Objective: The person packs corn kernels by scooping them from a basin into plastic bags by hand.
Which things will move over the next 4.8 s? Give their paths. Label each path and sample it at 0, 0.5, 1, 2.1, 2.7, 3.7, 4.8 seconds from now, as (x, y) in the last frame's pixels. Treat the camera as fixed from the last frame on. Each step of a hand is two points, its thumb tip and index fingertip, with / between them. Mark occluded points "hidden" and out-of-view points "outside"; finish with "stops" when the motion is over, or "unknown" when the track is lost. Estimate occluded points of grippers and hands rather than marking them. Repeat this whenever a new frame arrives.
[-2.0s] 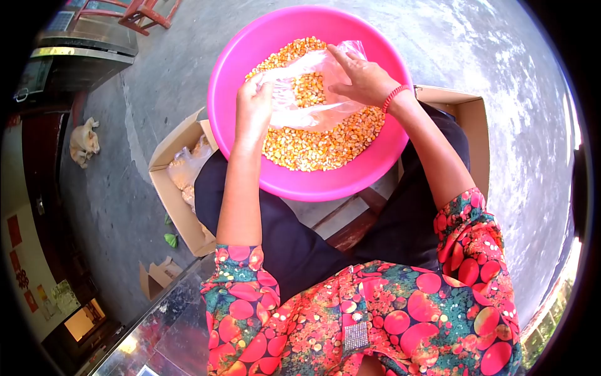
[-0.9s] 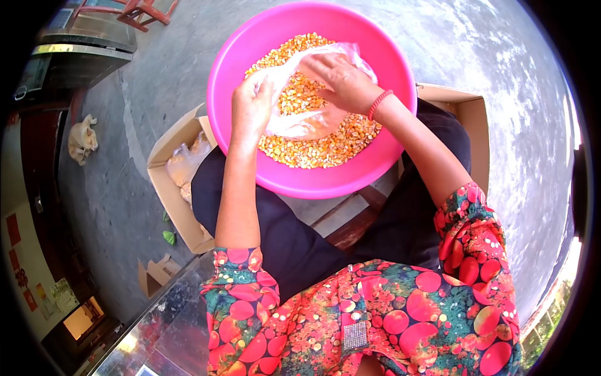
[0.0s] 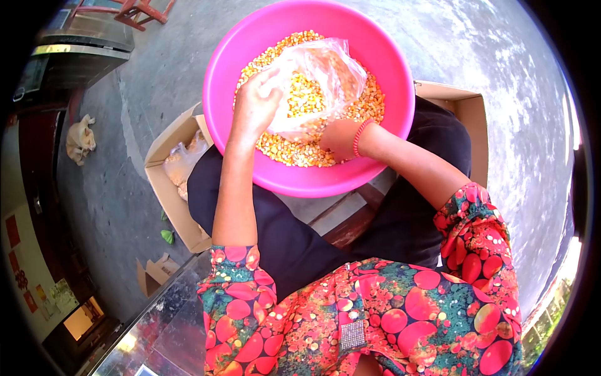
clear plastic bag: (315, 86) (308, 87) (307, 94) (306, 92) (301, 93) (293, 85) (333, 113)
left hand: (279, 89)/(277, 70) (283, 96)/(280, 72) (282, 96)/(281, 71) (280, 94)/(278, 71) (270, 77)/(263, 59) (278, 77)/(263, 45) (360, 129)/(357, 101)
right hand: (337, 155)/(334, 151) (333, 124)/(330, 127) (328, 86)/(314, 91) (313, 109)/(300, 103) (333, 74)/(324, 58) (314, 77)/(298, 49) (376, 96)/(369, 84)

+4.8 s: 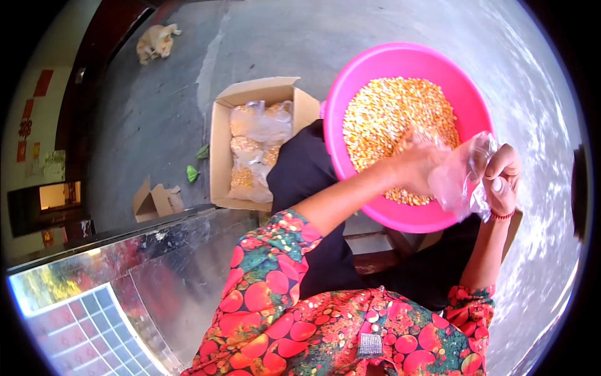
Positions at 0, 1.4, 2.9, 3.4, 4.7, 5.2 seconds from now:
clear plastic bag: (443, 169) (411, 126) (447, 128) (425, 166) (415, 121) (207, 92)
left hand: (444, 190)/(453, 168) (437, 145)/(438, 125) (418, 121)/(418, 132) (419, 143)/(424, 131) (410, 96)/(413, 102) (178, 70)/(189, 78)
right hand: (495, 185)/(489, 172) (407, 144)/(397, 140) (499, 130)/(506, 112) (443, 153)/(441, 152) (464, 113)/(454, 112) (447, 124)/(443, 126)

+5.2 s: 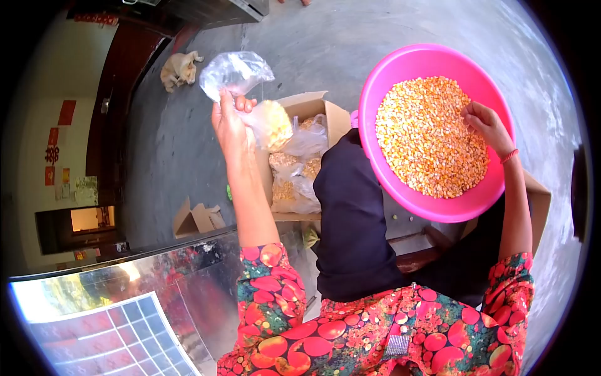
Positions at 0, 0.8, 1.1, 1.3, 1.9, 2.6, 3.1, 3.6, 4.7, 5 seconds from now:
clear plastic bag: (252, 108) (292, 168) (290, 155) (296, 168) stops
left hand: (221, 90)/(232, 96) (326, 174)/(325, 170) (313, 168)/(313, 164) (297, 130)/(298, 124) (406, 113)/(410, 93) (406, 127)/(408, 117) (409, 132)/(412, 124) stops
right hand: (467, 116)/(464, 118) (462, 138)/(458, 134) (460, 140)/(457, 138) (460, 150)/(458, 149) (438, 151)/(435, 146) (435, 154)/(433, 148) (435, 152)/(428, 144) (473, 134)/(467, 127) (518, 228)/(522, 223) (490, 250)/(491, 254)

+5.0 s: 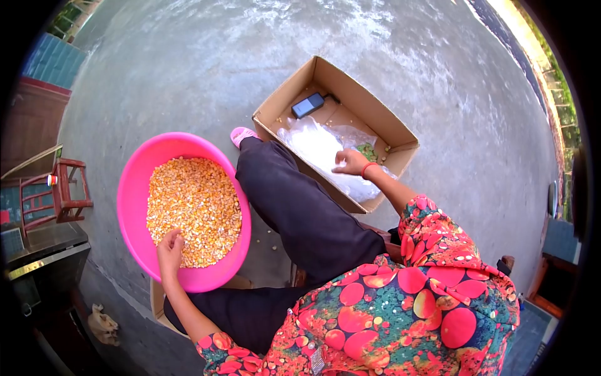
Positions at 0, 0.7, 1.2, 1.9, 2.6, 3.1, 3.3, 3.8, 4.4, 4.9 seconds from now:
clear plastic bag: (324, 155) (334, 166) (335, 162) (122, 242) (134, 240) (122, 232) (117, 232) (122, 231) (126, 216) (136, 213)
left hand: (180, 237)/(179, 231) (176, 240)/(174, 233) (174, 244)/(172, 237) (127, 266)/(138, 240) (128, 255)/(121, 249) (120, 258)/(115, 251) (123, 250)/(120, 241) (123, 244)/(107, 245) (130, 249)/(121, 245) (133, 246)/(130, 239)
right hand: (334, 167)/(341, 163) (343, 156)/(333, 147) (340, 151)/(346, 148) (173, 219)/(160, 233) (153, 176)/(127, 170) (170, 241)/(139, 218) (168, 261)/(138, 241) (140, 164)/(132, 168) (147, 232)/(113, 228) (161, 171)/(154, 174)

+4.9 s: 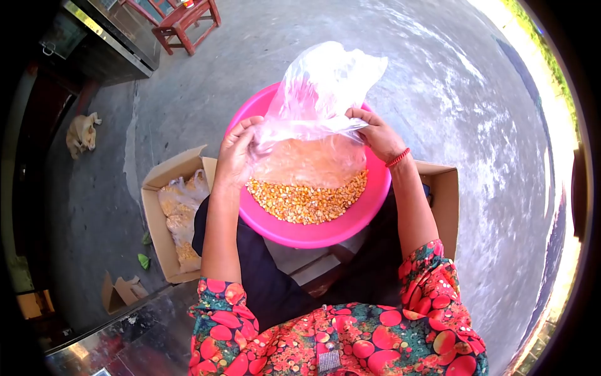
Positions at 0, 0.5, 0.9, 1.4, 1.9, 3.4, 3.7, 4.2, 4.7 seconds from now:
clear plastic bag: (315, 118) (311, 148) (318, 148) (301, 159) (301, 191) (299, 180) (293, 187) (293, 192) (304, 185)
left hand: (254, 128)/(262, 120) (245, 134)/(246, 139) (274, 140)/(275, 121) (255, 141)/(270, 151) (266, 141)/(273, 139) (269, 143)/(267, 125) (251, 134)/(258, 121) (257, 140)/(269, 129) (276, 188)/(282, 148)
right hand: (353, 120)/(343, 114) (363, 129)/(353, 134) (348, 132)/(337, 132) (359, 107)/(358, 101) (320, 157)/(310, 147) (292, 206)/(286, 193) (298, 210)/(294, 216) (281, 191)/(273, 182) (320, 180)/(313, 165)

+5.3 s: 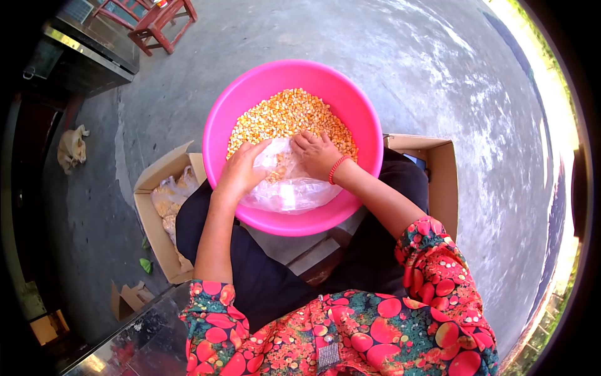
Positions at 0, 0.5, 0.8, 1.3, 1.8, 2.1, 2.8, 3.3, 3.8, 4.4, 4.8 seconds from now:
clear plastic bag: (289, 179) (291, 178) (299, 173) (300, 174) (298, 171) (295, 175) (300, 172) (301, 177) (301, 174) (295, 175) (294, 167)
left hand: (264, 173)/(268, 143) (271, 164)/(270, 152) (277, 168)/(273, 150) (277, 171)/(276, 154) (272, 168)/(269, 150) (271, 168)/(269, 148) (279, 180)/(274, 139) (284, 183)/(282, 146) (288, 175)/(293, 154) (285, 204)/(287, 195) (281, 204)/(281, 195)
right hand: (301, 160)/(293, 143) (300, 169)/(291, 150) (307, 119)/(300, 110) (307, 119)/(306, 115) (299, 97)/(290, 103) (290, 162)/(285, 162) (310, 123)/(306, 120) (303, 136)/(298, 123) (303, 106)/(301, 110) (302, 150)/(295, 143) (306, 123)/(299, 116)

